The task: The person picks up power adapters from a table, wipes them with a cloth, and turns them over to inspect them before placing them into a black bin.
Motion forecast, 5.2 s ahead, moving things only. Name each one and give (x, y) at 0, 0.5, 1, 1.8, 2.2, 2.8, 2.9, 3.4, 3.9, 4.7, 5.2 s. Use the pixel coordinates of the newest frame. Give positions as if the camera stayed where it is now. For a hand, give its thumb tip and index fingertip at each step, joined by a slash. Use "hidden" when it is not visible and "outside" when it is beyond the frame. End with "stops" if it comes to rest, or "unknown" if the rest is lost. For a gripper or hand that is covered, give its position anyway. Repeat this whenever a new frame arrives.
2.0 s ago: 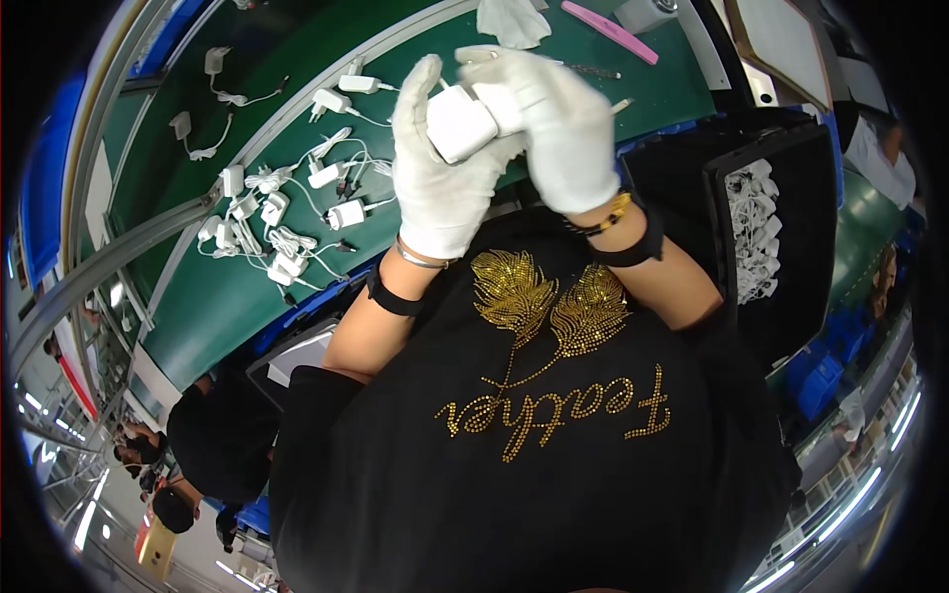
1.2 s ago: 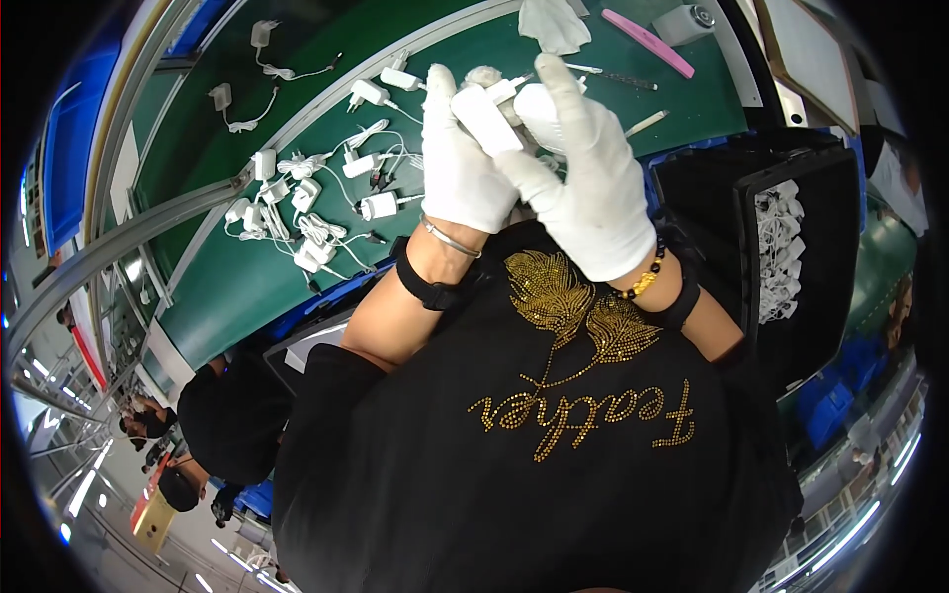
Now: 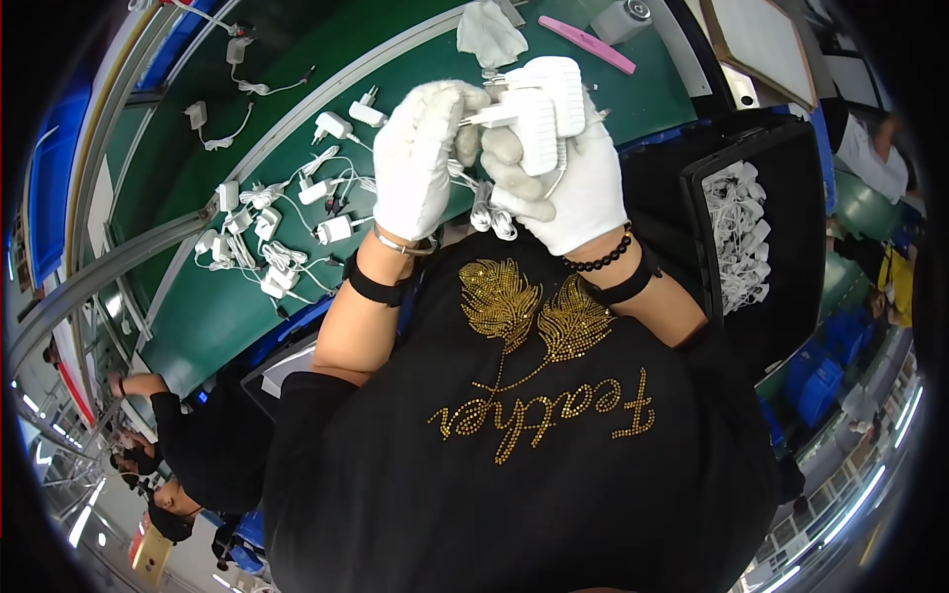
white power adapter: (534, 130) (509, 140) (470, 58) hidden hidden hidden hidden hidden hidden hidden hidden
white power adapter: (559, 95) (547, 106) (504, 34) hidden hidden hidden hidden hidden hidden hidden hidden
white power adapter: (334, 125) (334, 125) (334, 125) (334, 125) (334, 125) (334, 125) (334, 125) (334, 125) (313, 111) (271, 161) (249, 167)
white power adapter: (366, 113) (366, 113) (366, 113) (366, 113) (366, 113) (366, 113) (366, 113) (366, 113) (331, 91) (291, 142) (249, 149)
white cloth: (489, 33) (489, 33) (489, 33) (489, 33) (489, 33) (489, 33) (489, 33) (489, 33) (489, 33) (447, 160) (313, 148)
small toothbrush: (555, 83) (555, 83) (555, 83) (555, 83) (555, 83) (555, 83) (555, 83) (555, 83) (537, 68) (582, 56) (582, 56)
thin white stick tool: (582, 130) (582, 130) (582, 130) (582, 130) (582, 130) (582, 130) (582, 130) (582, 130) (549, 84) (577, 74) (577, 74)
left hand: (457, 107)/(471, 91) (476, 106)/(463, 75) (418, 147)/(412, 109) (397, 115)/(396, 90) (391, 118)/(378, 94) (432, 191)/(415, 165) (443, 209)/(424, 185) (427, 153)/(391, 119) (361, 114)/(339, 90) (284, 166)/(278, 161) (254, 188)/(256, 176)
right hand: (569, 83)/(497, 95) (588, 98)/(500, 95) (556, 43)/(473, 35) unknown

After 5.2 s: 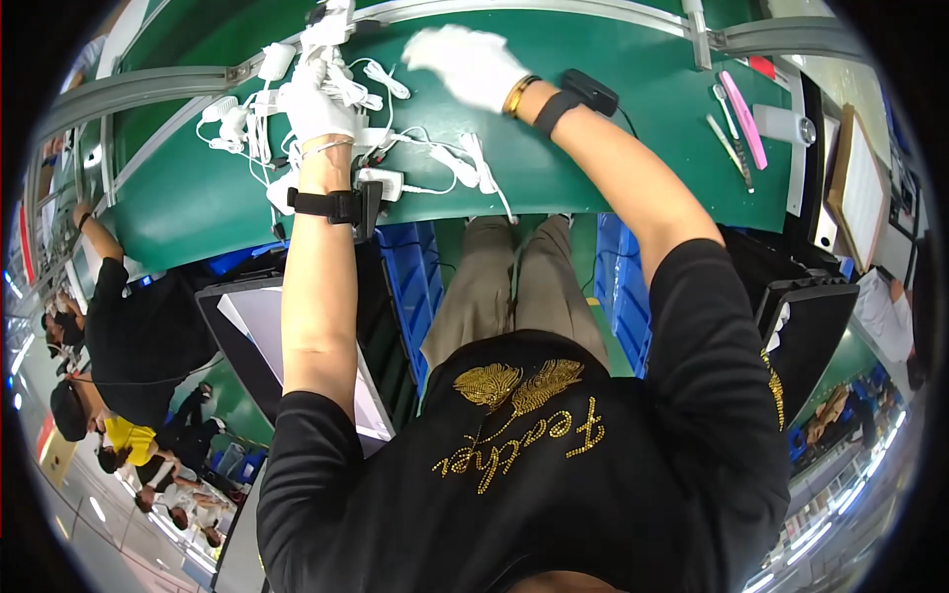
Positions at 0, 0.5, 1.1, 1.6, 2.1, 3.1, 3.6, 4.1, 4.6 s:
white power adapter: outside outside outside outside outside outside outside (532, 28) (524, 12)
white power adapter: outside outside outside outside outside outside outside (599, 17) (660, 80)
white power adapter: (323, 36) (356, 33) (384, 33) stops
white power adapter: (338, 15) (394, 26) (418, 6) stops
white cloth: (427, 50) (560, 206) (664, 129) (731, 194) (744, 226) (699, 168) stops
left hand: (315, 63)/(324, 51) (373, 42)/(374, 29) (477, 184)/(461, 136) (467, 182)/(476, 159) (489, 149)/(499, 130) (436, 133)/(374, 121) (439, 141)/(389, 117) (556, 65)/(522, 20) (543, 100)/outside
right hand: (439, 66)/(419, 60) (572, 218)/(546, 208) (655, 143)/(643, 134) (710, 196)/(717, 180) (716, 222)/(731, 206) outside (585, 127)/(591, 106) (575, 25)/(610, 13) (625, 142)/(655, 43)

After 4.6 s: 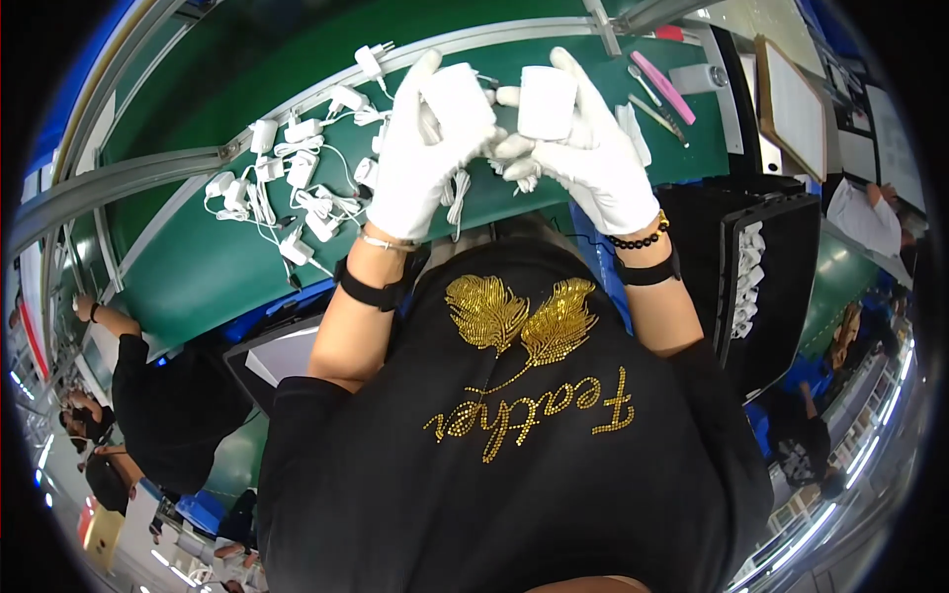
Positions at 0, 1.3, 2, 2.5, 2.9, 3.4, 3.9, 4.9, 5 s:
white power adapter: (458, 104) (486, 215) (371, 250) (773, 304) (859, 363) (847, 415) hidden hidden hidden
white power adapter: (546, 102) (537, 162) (571, 134) (749, 196) (834, 297) (834, 385) hidden hidden hidden
left hand: (485, 130)/(432, 58) (541, 191)/(471, 124) (514, 170)/(480, 139) (634, 188)/(632, 132) (737, 308)/(722, 296) (772, 328)/(770, 294) (788, 330)/(793, 315) (382, 172)/(345, 177) (386, 165)/(345, 169)
right hand: (545, 143)/(555, 59) (508, 197)/(522, 100) (562, 136)/(562, 97) (756, 191)/(690, 121) (834, 282)/(824, 232) (822, 369)/(831, 338) (844, 400)/(856, 378) (717, 220)/(712, 186) (575, 182)/(562, 133)

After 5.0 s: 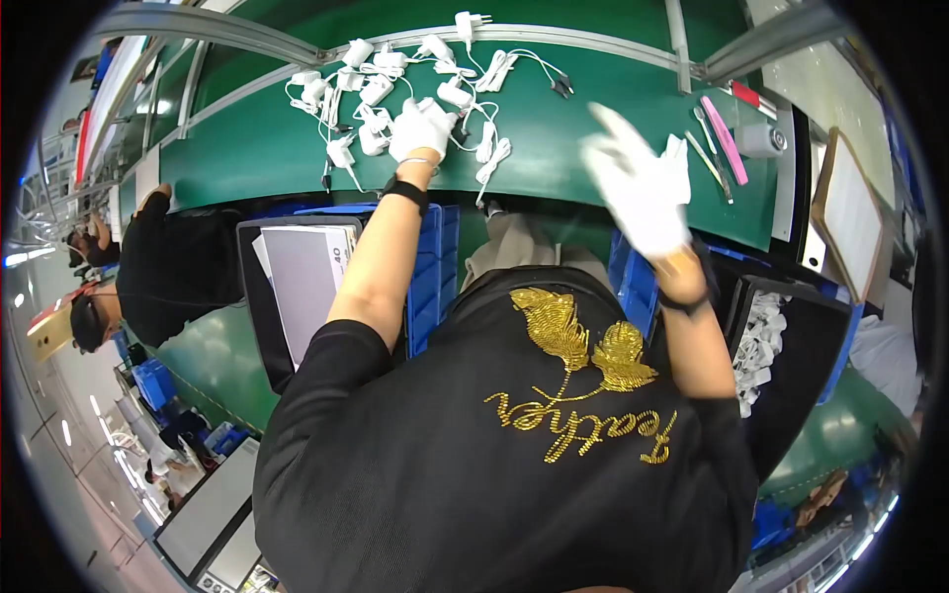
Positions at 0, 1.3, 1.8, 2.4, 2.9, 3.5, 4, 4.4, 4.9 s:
white power adapter: (430, 113) (496, 121) (552, 166) (554, 149) (635, 168) (768, 302) (838, 403) hidden hidden
white power adapter: (454, 95) (559, 117) (607, 174) (682, 178) (654, 158) (796, 297) (835, 419) (753, 429) hidden
left hand: (446, 115)/(412, 106) (527, 168)/(480, 81) (564, 214)/(545, 133) (525, 154)/(559, 105) (631, 189)/(620, 129) (682, 287)/(681, 268) (725, 316)/(747, 302) (737, 394)/(750, 401) (693, 257)/(697, 236)
right hand: (592, 158)/(595, 116) (540, 153)/(573, 78) (579, 218)/(616, 137) (650, 204)/(706, 136) (604, 178)/(676, 135) (808, 300)/(794, 232) (843, 427)/(854, 405) (764, 424)/(767, 425) (754, 409)/(747, 437)

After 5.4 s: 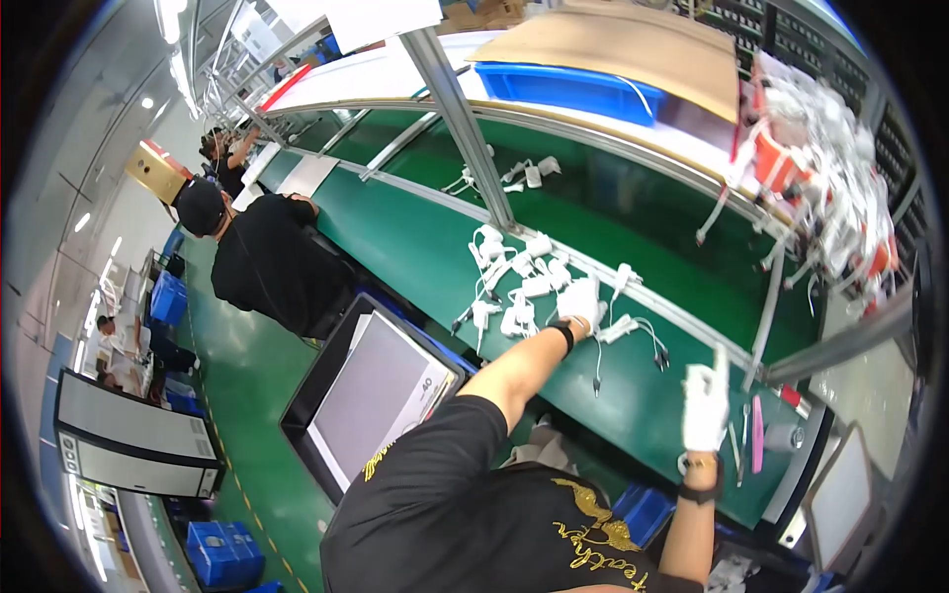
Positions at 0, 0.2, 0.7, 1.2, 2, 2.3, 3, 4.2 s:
white power adapter: (589, 286) (596, 286) (603, 288) (616, 323) (664, 431) (671, 460) (664, 434) (725, 520)
white power adapter: (624, 274) (624, 274) (641, 284) (682, 352) (694, 463) (693, 486) (678, 458) (744, 522)
left hand: (601, 302)/(594, 289) (609, 305)/(605, 288) (614, 303)/(603, 282) (627, 346)/(619, 298) (658, 464)/(677, 406) (658, 492)/(686, 429) (663, 391)/(689, 414) (671, 503)/(669, 512)
right hand: (693, 374)/(717, 345) (632, 294)/(653, 267) (632, 285)/(649, 272) (659, 364)/(686, 339) (667, 476)/(711, 443) (658, 500)/(706, 467) (657, 466)/(706, 443) (759, 531)/(757, 482)

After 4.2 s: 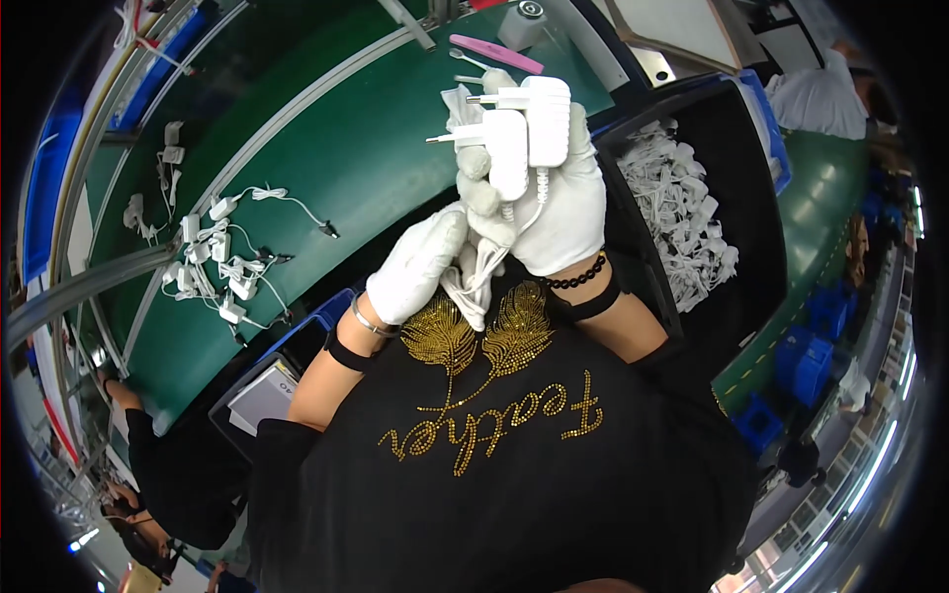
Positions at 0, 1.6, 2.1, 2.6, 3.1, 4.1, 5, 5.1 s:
white power adapter: (242, 285) (242, 285) (242, 285) (251, 270) (267, 257) (262, 216) (293, 231) (299, 235)
white power adapter: (224, 209) (224, 209) (224, 209) (231, 195) (234, 205) (332, 162) (326, 195) (333, 198)
left hand: (451, 211)/(486, 207) (634, 189)/(634, 167) (246, 287)/(228, 287) (254, 268)/(248, 272) (277, 247)/(269, 254) (255, 226)/(262, 217) (319, 253)/(269, 216) (325, 255)/(271, 219)
right hand: (585, 103)/(488, 77) (699, 140)/(703, 135) (419, 91)/(421, 47) (237, 204)/(225, 192) (233, 222)/(231, 177) (325, 176)/(335, 127) (330, 238)/(305, 164) (338, 241)/(310, 171)

